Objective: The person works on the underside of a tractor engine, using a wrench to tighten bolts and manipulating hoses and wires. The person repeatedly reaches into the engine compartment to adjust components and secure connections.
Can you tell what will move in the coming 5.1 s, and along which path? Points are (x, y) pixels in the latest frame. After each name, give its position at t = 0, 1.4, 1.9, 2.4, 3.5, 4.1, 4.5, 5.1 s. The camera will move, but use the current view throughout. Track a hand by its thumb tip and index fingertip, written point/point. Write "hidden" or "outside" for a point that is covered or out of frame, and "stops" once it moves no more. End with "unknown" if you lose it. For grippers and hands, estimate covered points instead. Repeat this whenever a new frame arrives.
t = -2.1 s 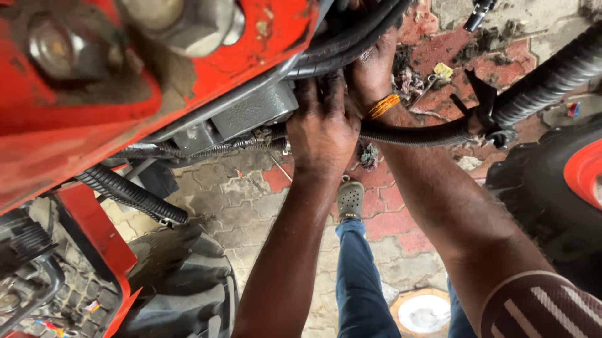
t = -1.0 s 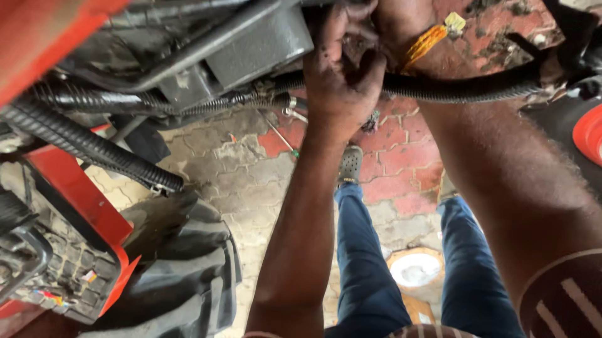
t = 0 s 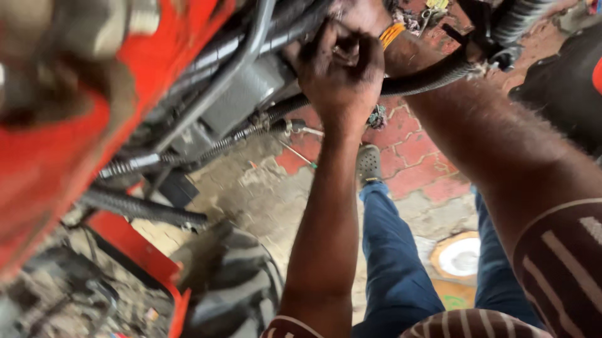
small metal bolt: (339, 49) hidden hidden hidden outside hidden hidden outside

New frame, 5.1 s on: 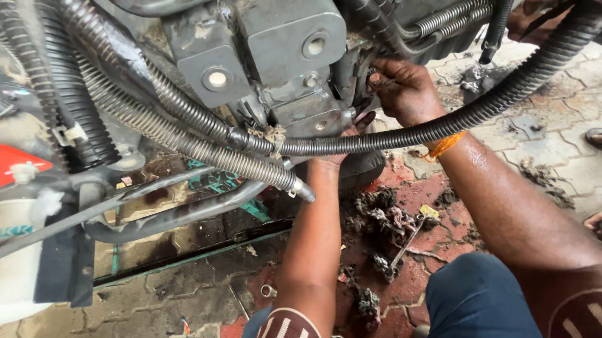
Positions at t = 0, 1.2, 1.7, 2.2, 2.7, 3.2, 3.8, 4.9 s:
small metal bolt: (373, 72) hidden (364, 94) (364, 91) hidden hidden hidden hidden
thin curved metal linkage: (361, 80) (356, 94) (356, 93) (357, 80) (361, 77) (361, 78) (359, 77) hidden
left hand: (336, 105)/(348, 96) (334, 86)/(344, 78) (326, 90)/(336, 84) (331, 90)/(341, 84) (340, 95)/(351, 90) (345, 92)/(357, 88) (346, 93)/(354, 89) (361, 125)/(340, 80)
right hand: (373, 79)/(366, 67) (359, 120)/(359, 107) (369, 101)/(371, 92) (370, 98)/(373, 90) (370, 94)/(376, 89) (377, 90)/(370, 81) (343, 89)/(372, 89) (347, 91)/(357, 82)

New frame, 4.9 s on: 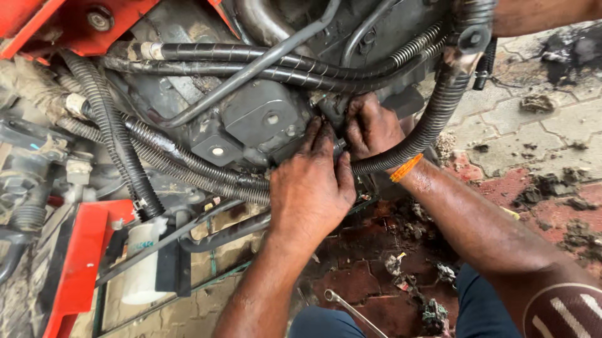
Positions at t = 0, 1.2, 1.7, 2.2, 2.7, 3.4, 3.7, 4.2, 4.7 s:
small metal bolt: hidden hidden (354, 106) (350, 106) hidden hidden hidden hidden (366, 100)
thin curved metal linkage: hidden (357, 121) (353, 128) (353, 129) (356, 127) (356, 133) (349, 128) stops
left hand: (345, 155)/(325, 120) (344, 171)/(325, 139) (337, 166)/(320, 134) (338, 170)/(326, 166) (340, 158)/(327, 141) (335, 127)/(329, 129) (316, 145)/(324, 117) (330, 140)/(342, 122) (354, 131)/(360, 104)
right hand: (354, 117)/(358, 109) (344, 117)/(358, 95) (368, 106)/(363, 99) (369, 103)/(363, 100) (367, 94)/(360, 100) (366, 90)/(361, 98) (352, 98)/(353, 102) (353, 97)/(348, 112) (362, 91)/(356, 103)

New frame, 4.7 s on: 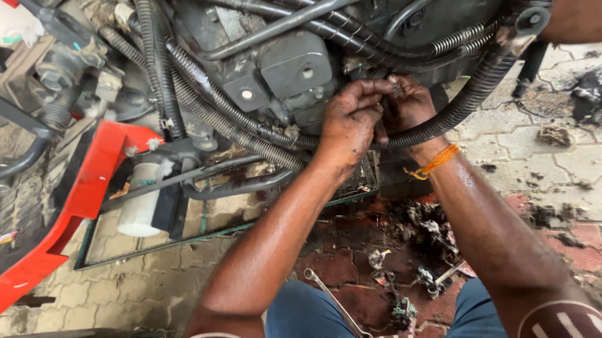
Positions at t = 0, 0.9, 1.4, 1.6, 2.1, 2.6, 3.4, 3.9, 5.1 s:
small metal bolt: (395, 87) (383, 96) hidden hidden hidden hidden hidden hidden hidden
left hand: (377, 114)/(388, 88) (362, 130)/(358, 89) (365, 148)/(340, 102) (368, 145)/(342, 99) (362, 124)/(369, 91) (362, 114)/(359, 114) (369, 117)/(368, 113) (369, 114)/(368, 105) (365, 117)/(375, 98)
right hand: (392, 78)/(384, 89) (378, 104)/(389, 76) (379, 99)/(395, 90) (381, 98)/(396, 84) (386, 93)/(389, 74) (384, 103)/(394, 75) (391, 104)/(397, 103) (393, 106)/(394, 94) (380, 108)/(395, 100)

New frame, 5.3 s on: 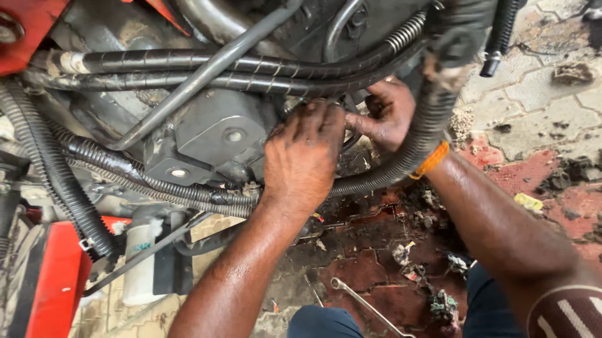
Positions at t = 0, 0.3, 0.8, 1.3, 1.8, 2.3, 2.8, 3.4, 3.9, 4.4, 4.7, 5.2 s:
thin curved metal linkage: (352, 127) (351, 126) hidden hidden hidden hidden hidden (354, 107) (358, 100) hidden hidden hidden
left hand: (327, 135)/(331, 111) (327, 132)/(326, 112) (333, 127)/(335, 103) (340, 124)/(338, 97) (339, 118)/(333, 96) (340, 122)/(332, 95) (330, 126)/(329, 97) (331, 153)/(330, 121) (345, 156)/(340, 131) (348, 158)/(342, 137) (354, 159)/(346, 147) (354, 159)/(345, 145)
right hand: (344, 122)/(344, 83) (341, 123)/(331, 89) (347, 115)/(333, 82) (361, 121)/(346, 85) (357, 80)/(348, 74) (353, 72)/(339, 65) (348, 111)/(342, 85) (345, 121)/(348, 95) (358, 119)/(358, 89) (360, 108)/(356, 87) (365, 104)/(363, 85) (367, 108)/(362, 90)

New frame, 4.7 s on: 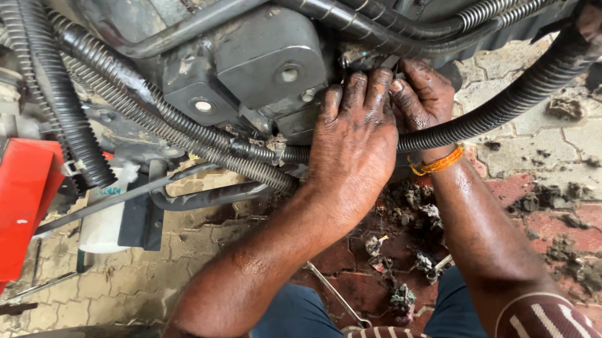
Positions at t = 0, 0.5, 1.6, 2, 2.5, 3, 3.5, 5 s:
left hand: (380, 138)/(372, 124) (380, 138)/(372, 122) (374, 148)/(370, 146) (377, 145)/(375, 136) (355, 143)/(347, 131) (360, 137)/(355, 114) (365, 134)/(364, 109) (373, 142)/(366, 124)
right hand: (396, 85)/(398, 64) (396, 90)/(395, 69) (398, 85)/(389, 78) (386, 92)/(382, 72) (386, 90)/(385, 84) (392, 92)/(387, 81) (396, 75)/(389, 84) (400, 163)/(398, 157)

